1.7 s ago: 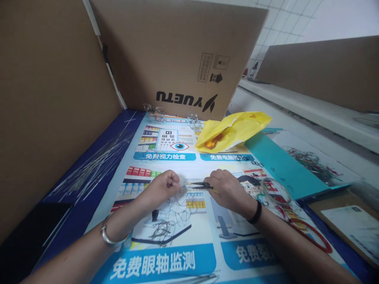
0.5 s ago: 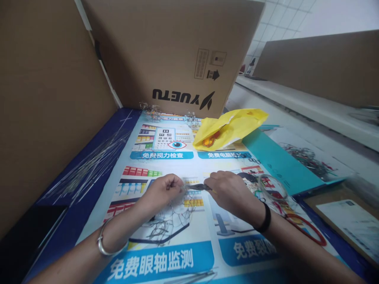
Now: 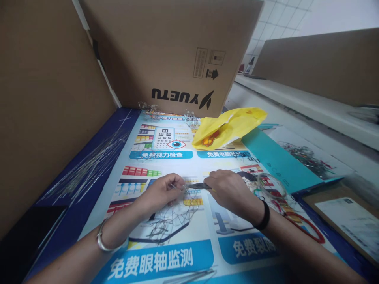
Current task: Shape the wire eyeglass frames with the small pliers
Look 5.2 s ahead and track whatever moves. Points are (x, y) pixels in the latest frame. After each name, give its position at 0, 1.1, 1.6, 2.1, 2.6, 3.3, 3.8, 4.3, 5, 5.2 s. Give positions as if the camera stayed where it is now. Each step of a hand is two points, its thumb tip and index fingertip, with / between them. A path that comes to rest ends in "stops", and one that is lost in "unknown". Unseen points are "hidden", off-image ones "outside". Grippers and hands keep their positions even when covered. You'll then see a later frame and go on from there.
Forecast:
left hand: (184, 192)/(184, 188) (184, 189)/(188, 180) (186, 194)/(192, 185) (193, 198)/(193, 191) (187, 195)/(190, 191) (184, 192)/(184, 193) (182, 189)/(180, 188) (184, 188)/(181, 187) (190, 188)/(190, 186) (189, 188)/(188, 187)

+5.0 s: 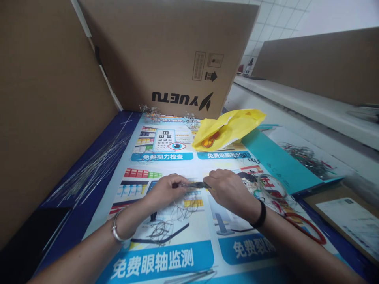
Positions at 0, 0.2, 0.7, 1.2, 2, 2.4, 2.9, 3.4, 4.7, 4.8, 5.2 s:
left hand: (190, 189)/(190, 187) (189, 190)/(189, 189) (184, 190)/(184, 189) (182, 189)/(185, 189) (182, 191)/(183, 189) (183, 191)/(182, 190) (183, 189)/(185, 191) (182, 187)/(184, 189) (180, 188)/(182, 190) stops
right hand: (212, 184)/(210, 189) (212, 185)/(210, 188) (211, 185)/(210, 188) (212, 184)/(210, 188) (209, 184)/(208, 188) (207, 185)/(207, 188) (203, 186)/(204, 188) stops

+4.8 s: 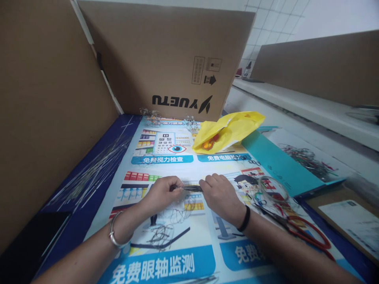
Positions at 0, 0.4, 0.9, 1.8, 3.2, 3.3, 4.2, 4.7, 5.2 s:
small yellow-handled pliers: (197, 189) (196, 189) (197, 188) (198, 187) (196, 187) (196, 187) (187, 217) (180, 222) (187, 213)
thin wire eyeglass frame: (181, 201) (181, 201) (181, 201) (182, 200) (185, 200) (185, 200) (179, 188) stops
left hand: (181, 191)/(182, 193) (180, 191)/(181, 193) (181, 190)/(180, 193) (182, 190)/(182, 192) (178, 190)/(179, 192) (178, 189)/(180, 192) (175, 177)/(175, 179) (175, 179)/(176, 179) (177, 181)/(178, 182)
right hand: (205, 186)/(203, 189) (204, 188)/(202, 190) (204, 188)/(202, 190) (203, 188)/(203, 189) (202, 189)/(200, 190) (202, 188)/(200, 190) (200, 213)/(197, 217) (194, 218)/(193, 224) (201, 211)/(199, 216)

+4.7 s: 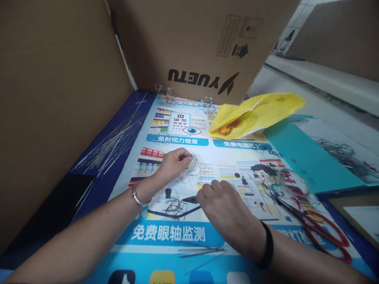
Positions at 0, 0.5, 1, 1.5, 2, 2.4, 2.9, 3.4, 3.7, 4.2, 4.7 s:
small yellow-handled pliers: (194, 200) (203, 192) (203, 192) (222, 160) stops
left hand: (191, 159)/(192, 160) (193, 161)/(194, 162) (194, 162)/(195, 163) (196, 164)/(196, 166) (195, 164)/(196, 165) (195, 165)/(197, 166) (195, 167)/(197, 165) (192, 159)/(192, 163) (193, 154)/(191, 160) (193, 158)/(191, 163) (194, 159)/(192, 164)
right hand: (208, 198)/(207, 203) (217, 193)/(215, 196) (217, 191)/(215, 196) (234, 161)/(231, 164) (232, 160)/(229, 162) stops

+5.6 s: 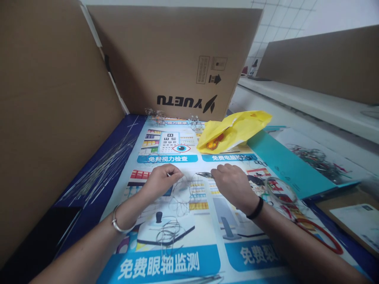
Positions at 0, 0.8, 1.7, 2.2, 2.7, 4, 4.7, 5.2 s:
small yellow-handled pliers: (208, 174) (207, 176) (206, 177) (206, 178) (205, 178) (204, 180) (197, 191) (198, 198)
thin wire eyeglass frame: (182, 191) (186, 194) (185, 194) (183, 191) (181, 190) (188, 196) (179, 184) (182, 195)
left hand: (182, 174)/(180, 181) (183, 183)/(183, 187) (181, 177)/(181, 185) (178, 173)/(179, 181) (176, 169)/(176, 178) (192, 183)/(193, 181) (179, 169)/(179, 176) (185, 179)/(184, 186)
right hand: (217, 175)/(216, 178) (217, 176)/(215, 179) (216, 177)/(214, 181) (215, 178)/(214, 182) (214, 178)/(213, 181) (214, 178)/(210, 176) (197, 199)/(199, 204) (194, 207)/(203, 213)

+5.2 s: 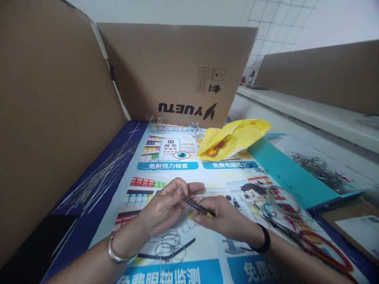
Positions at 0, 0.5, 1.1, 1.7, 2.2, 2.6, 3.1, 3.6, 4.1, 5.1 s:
small yellow-handled pliers: (199, 207) (202, 199) (202, 192) (203, 194) (202, 194) (201, 194) (198, 206) (199, 204) (199, 204) (198, 208)
left hand: (186, 188)/(186, 195) (179, 180)/(193, 186) (188, 184)/(193, 184) (184, 180)/(187, 181) (186, 187)/(187, 187) (186, 184)/(186, 187) (183, 181)/(186, 184) (184, 184)/(189, 187) stops
right hand: (196, 217)/(205, 223) (201, 203)/(206, 210) (210, 194)/(209, 195) (208, 195)/(209, 197) (210, 197)/(209, 199) (210, 194)/(209, 197) (193, 215)/(196, 228) (195, 214)/(198, 227) (195, 214)/(194, 225) (192, 219)/(197, 229)

